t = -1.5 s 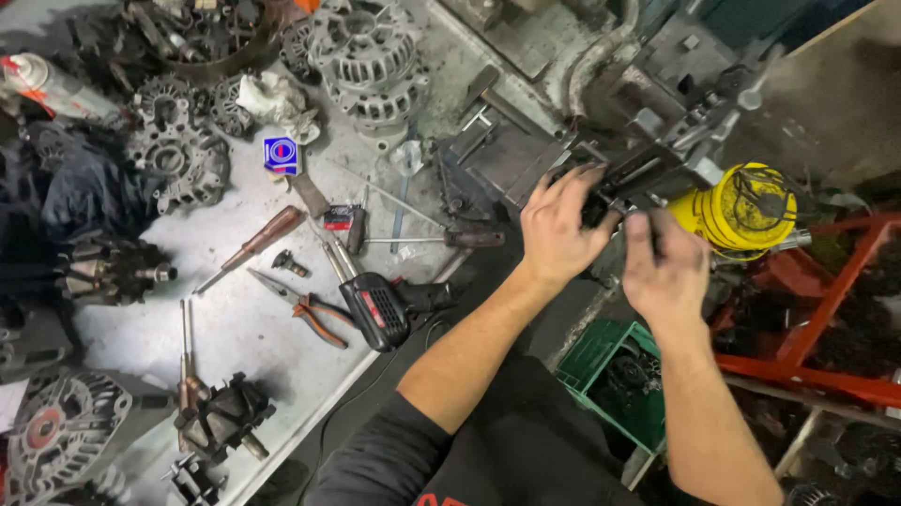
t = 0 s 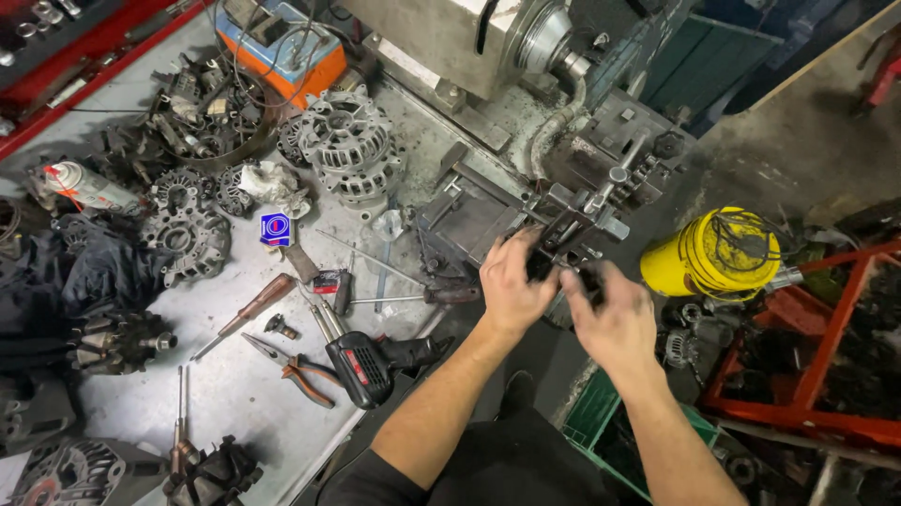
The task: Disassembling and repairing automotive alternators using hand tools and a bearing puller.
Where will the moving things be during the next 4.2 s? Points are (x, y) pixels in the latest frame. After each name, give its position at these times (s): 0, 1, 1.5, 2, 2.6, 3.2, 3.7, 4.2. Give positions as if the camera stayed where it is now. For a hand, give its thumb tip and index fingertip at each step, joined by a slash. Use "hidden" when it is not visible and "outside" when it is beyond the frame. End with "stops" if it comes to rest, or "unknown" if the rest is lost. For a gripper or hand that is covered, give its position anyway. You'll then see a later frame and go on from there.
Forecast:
left hand: (555, 265)/(537, 234) (555, 264)/(536, 233) (555, 255)/(537, 221) (567, 251)/(547, 222) (565, 259)/(544, 223) (563, 257)/(543, 225) (556, 256)/(537, 229) (549, 270)/(525, 236)
right hand: (567, 274)/(584, 269) (571, 267)/(567, 282) (565, 265)/(584, 251) (587, 250)/(597, 263) (578, 259)/(595, 265) (570, 260)/(590, 260) (552, 248)/(588, 241) (577, 251)/(567, 244)

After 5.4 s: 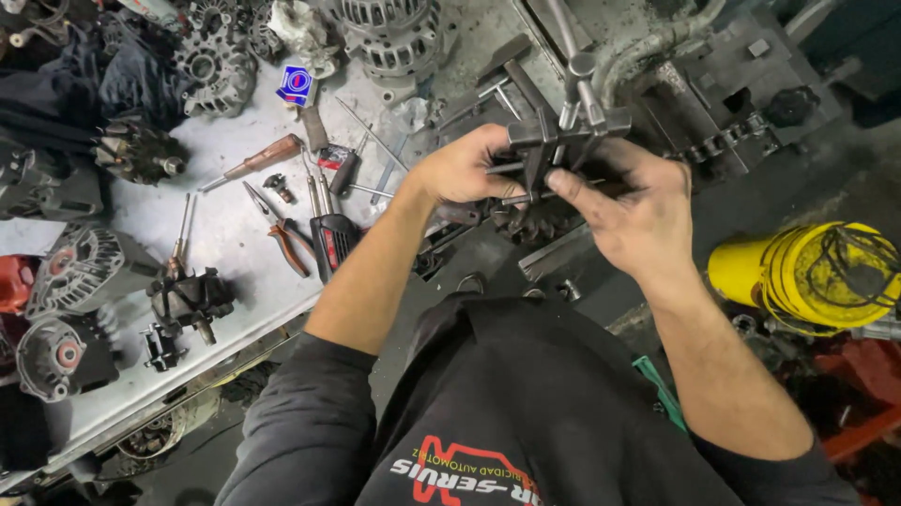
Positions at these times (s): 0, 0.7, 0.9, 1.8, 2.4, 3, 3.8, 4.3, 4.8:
large steel bearing puller: (560, 138) (556, 134) (554, 138) (570, 132) (560, 142) (575, 122) stops
dark alternator rotor: (538, 216) (542, 211) (549, 218) (557, 208) (554, 233) (545, 201) (548, 195) (546, 205) (540, 198)
steel vise handle: hidden hidden hidden (573, 288) (549, 293) (503, 302) (503, 302) (548, 292) (576, 286)
left hand: (521, 198)/(545, 157) (531, 197)/(549, 161) (526, 199)/(549, 167) (549, 206)/(568, 155) (539, 221)/(564, 174) (531, 196)/(569, 159) (537, 192)/(567, 153) (536, 198)/(571, 156) (537, 193)/(570, 149)
right hand: (555, 176)/(567, 162) (559, 240)/(614, 173) (531, 248)/(592, 164) (618, 234)/(600, 219) (517, 265)/(612, 212) (500, 219)/(577, 169) (731, 290)/(697, 293) (517, 233)/(606, 204) (615, 278)/(587, 284)

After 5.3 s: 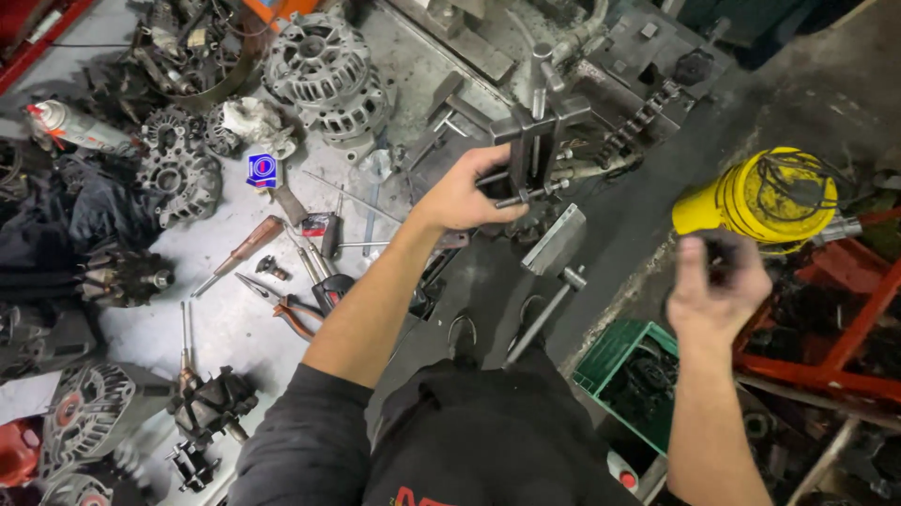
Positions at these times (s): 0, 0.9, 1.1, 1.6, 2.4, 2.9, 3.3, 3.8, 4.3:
large steel bearing puller: (535, 143) (521, 158) (522, 157) (529, 167) (528, 158) (525, 169) (521, 158) (519, 167) (515, 155)
steel vise handle: (543, 318) hidden hidden hidden (623, 252) (609, 247) (596, 246) (568, 283) (558, 282)
left hand: (521, 211)/(536, 163) (512, 228)/(527, 188) (513, 223)/(528, 192) (517, 217)/(520, 203) (517, 213)/(516, 195) (513, 219)/(512, 196) (511, 214)/(508, 195) (506, 222)/(504, 200) (500, 216)/(501, 198)
right hand: (692, 240)/(697, 239) (516, 259)/(550, 181) (518, 258)/(548, 178) (522, 259)/(548, 179) (595, 304)/(586, 299) (614, 285)/(613, 277) (624, 287)/(618, 262) (613, 301)/(602, 263) (558, 281)/(573, 248)

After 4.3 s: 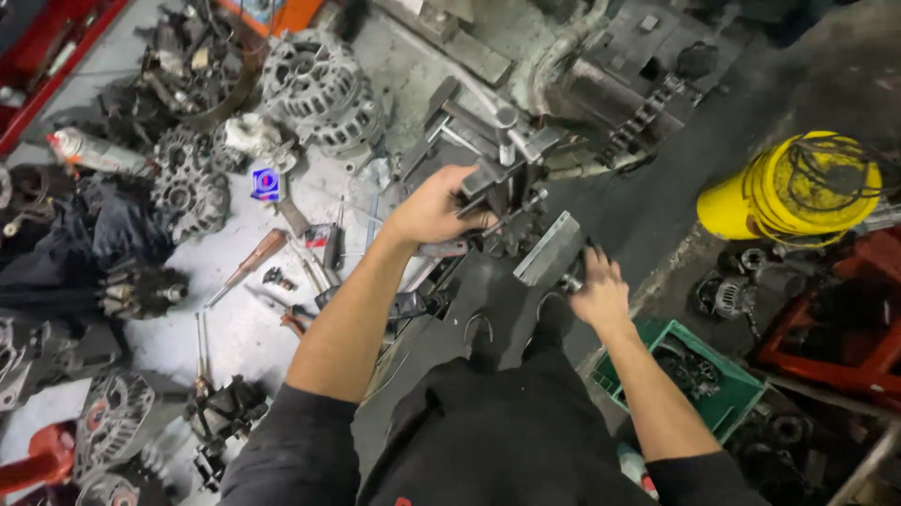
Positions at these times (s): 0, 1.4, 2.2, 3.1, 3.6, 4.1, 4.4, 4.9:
large steel bearing puller: (507, 162) (523, 182) (515, 174) (538, 179) (522, 195) (505, 182) (492, 164) (478, 145)
dark alternator rotor: (514, 229) (513, 237) (496, 232) stops
steel vise handle: (570, 284) (519, 326) stops
left hand: (494, 226)/(494, 207) (500, 229)/(506, 198) (495, 226)/(512, 168) (500, 230)/(515, 170) (523, 228)/(503, 180) (529, 217)/(495, 169) (531, 193)/(498, 159) (499, 257)/(425, 240)
right hand: (572, 282)/(587, 246) (554, 204)/(556, 183) (547, 155)/(528, 137) (563, 160)/(536, 156) (552, 176)/(530, 165) (546, 179)/(524, 172) (524, 226)/(480, 177) (508, 216)/(487, 181)

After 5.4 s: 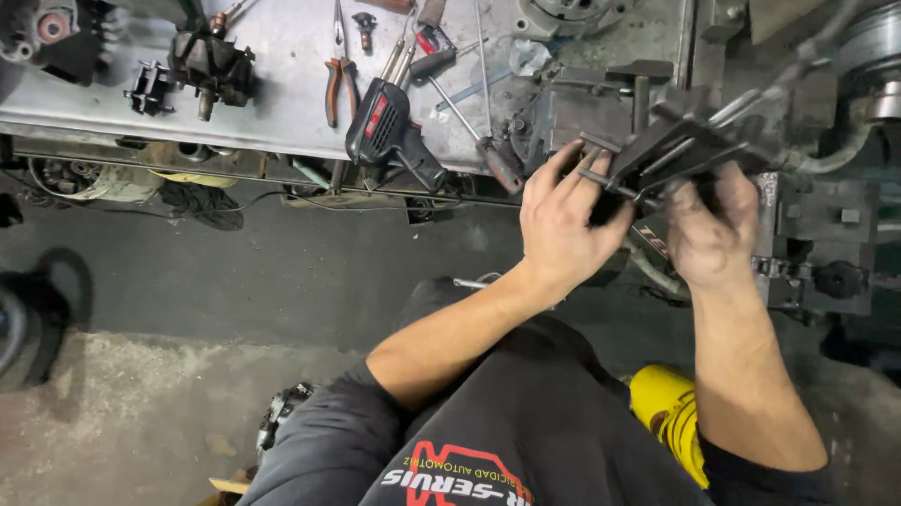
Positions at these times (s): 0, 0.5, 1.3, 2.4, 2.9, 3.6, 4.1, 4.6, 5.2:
large steel bearing puller: (676, 143) (686, 142) (656, 129) (665, 116) (800, 78) (392, 209) (350, 31) (359, 19) (337, 2)
open aluminium alternator housing with red bearing: (51, 31) (51, 31) (51, 31) (51, 31) (51, 31) (51, 31) (51, 31) (51, 31) outside
left hand: (625, 207)/(604, 149) (623, 198)/(605, 151) (622, 190)/(601, 153) (629, 192)/(607, 157) (716, 243)/(673, 152) (304, 328)/(309, 326) (188, 175)/(190, 175) (123, 11)/(110, 12) (100, 8)/(127, 38)
right hand: (676, 183)/(673, 147) (679, 177)/(684, 129) (681, 150)/(658, 171) (686, 145)/(667, 153) (842, 105)/(886, 41) (394, 201)/(382, 211) (336, 18)/(354, 30) (368, 30)/(359, 27) (326, 5)/(363, 8)

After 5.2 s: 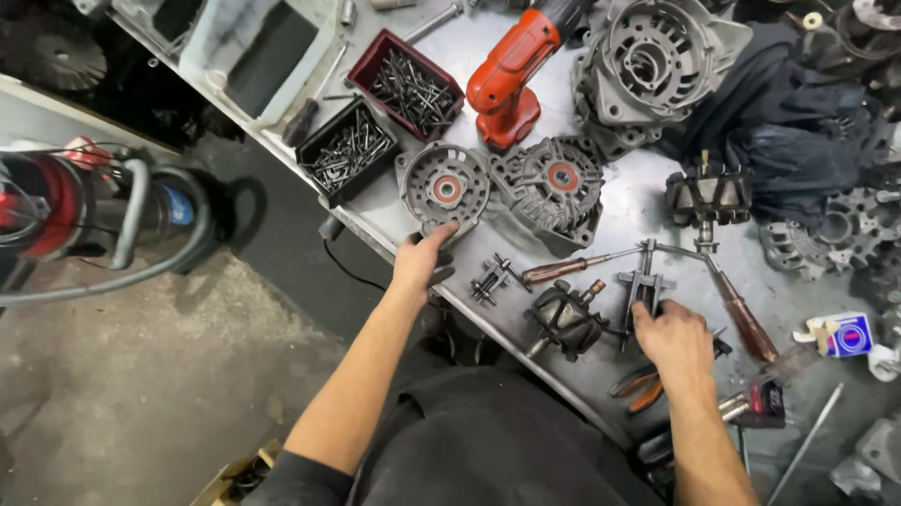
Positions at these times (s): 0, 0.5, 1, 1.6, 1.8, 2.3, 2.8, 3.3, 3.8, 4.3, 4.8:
large steel bearing puller: (642, 292) (647, 290) (666, 301) stops
open aluminium alternator housing with red bearing: (445, 188) (425, 220) (411, 265) (439, 246) (435, 243) (415, 245) (525, 305) stops
left hand: (453, 224)/(443, 228) (400, 255)/(396, 253) (367, 294)/(360, 280) (394, 259)/(395, 260) (383, 249)/(384, 248) (340, 247)/(351, 256) (486, 295)/(472, 268) (533, 397)/(537, 369) (541, 413)/(551, 382) (548, 402)/(554, 365) (561, 395)/(567, 371)
right hand: (640, 306)/(666, 316) (645, 302)/(667, 313) (623, 294)/(657, 318) (577, 307)/(647, 323) (579, 313)/(640, 330) (597, 326)/(648, 326) (618, 367)/(672, 366) (724, 495)/(829, 472) (658, 479)/(774, 480) (613, 461)/(644, 433) (574, 439)/(598, 412)

